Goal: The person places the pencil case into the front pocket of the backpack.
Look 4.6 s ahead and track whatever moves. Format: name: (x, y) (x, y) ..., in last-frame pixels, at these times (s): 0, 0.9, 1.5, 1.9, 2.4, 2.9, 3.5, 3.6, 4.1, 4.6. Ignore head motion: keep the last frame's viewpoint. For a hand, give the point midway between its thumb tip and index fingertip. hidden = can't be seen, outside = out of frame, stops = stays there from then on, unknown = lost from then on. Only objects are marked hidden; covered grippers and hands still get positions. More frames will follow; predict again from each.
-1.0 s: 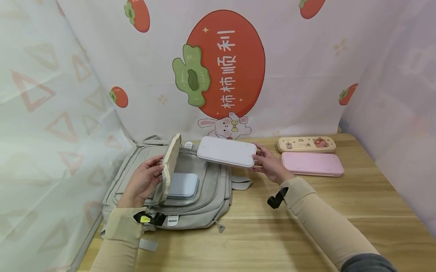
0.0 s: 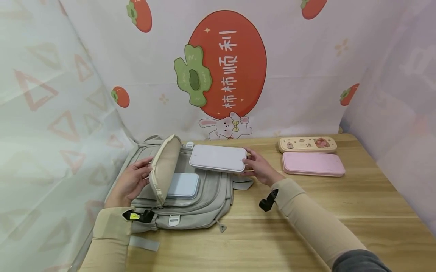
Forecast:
white pencil case: (218, 159) (210, 162) (204, 163) (201, 162) (198, 163) (196, 163) (193, 163) (193, 163) (190, 163) (188, 163)
right hand: (244, 153) (233, 156) (228, 159) (224, 158) (217, 159) (213, 161) (208, 161) (207, 161) (203, 162) (198, 162)

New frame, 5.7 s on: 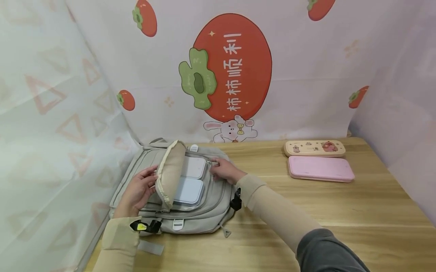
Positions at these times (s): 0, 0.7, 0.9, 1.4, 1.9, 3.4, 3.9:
right hand: (210, 166) (219, 163) (225, 161) (243, 158) (256, 155) (307, 154) (323, 155)

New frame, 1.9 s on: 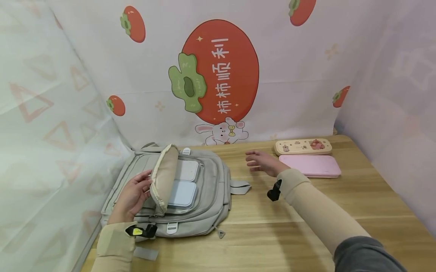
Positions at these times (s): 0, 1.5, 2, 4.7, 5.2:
right hand: (247, 156) (296, 153) (311, 153) unknown

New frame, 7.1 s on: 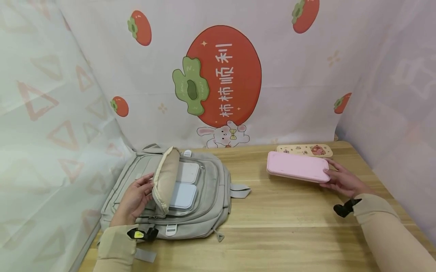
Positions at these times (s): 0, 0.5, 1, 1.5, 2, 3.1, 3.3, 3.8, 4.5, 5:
pink pencil case: (298, 167) (295, 167) (292, 165) (288, 164) (283, 163) (269, 162) (265, 161) (255, 161) (242, 165) (231, 171)
right hand: (325, 163) (322, 162) (318, 160) (315, 160) (307, 157) (295, 155) (290, 154) (280, 154) (268, 158) (258, 162)

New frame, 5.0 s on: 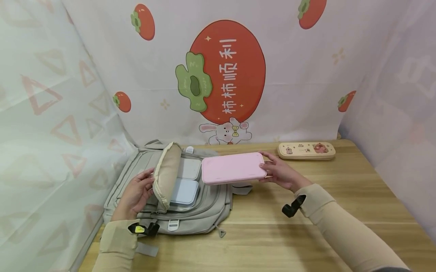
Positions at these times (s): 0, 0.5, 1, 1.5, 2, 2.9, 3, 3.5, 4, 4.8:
pink pencil case: (234, 168) (226, 175) (217, 180) (213, 183) (206, 186) (202, 189) (201, 189) (196, 190) (192, 190) (188, 189)
left hand: (154, 173) (153, 173) (154, 173) (154, 173) (154, 174) (159, 169) (161, 168) (167, 166) (167, 167) (162, 169)
right hand: (260, 159) (251, 166) (242, 171) (238, 174) (232, 177) (229, 183) (228, 184) (220, 185) (209, 185) (200, 185)

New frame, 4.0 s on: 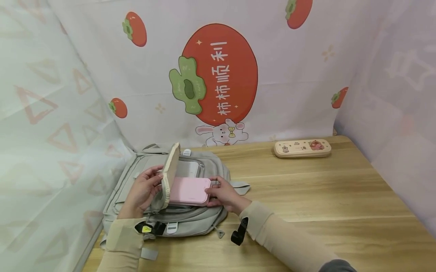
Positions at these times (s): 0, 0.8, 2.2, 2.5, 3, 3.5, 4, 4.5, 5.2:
left hand: (163, 170) (158, 172) (157, 172) stops
right hand: (205, 186) (197, 186) (191, 186) (200, 182) (228, 172) (255, 165) (276, 161) (292, 158) (320, 152)

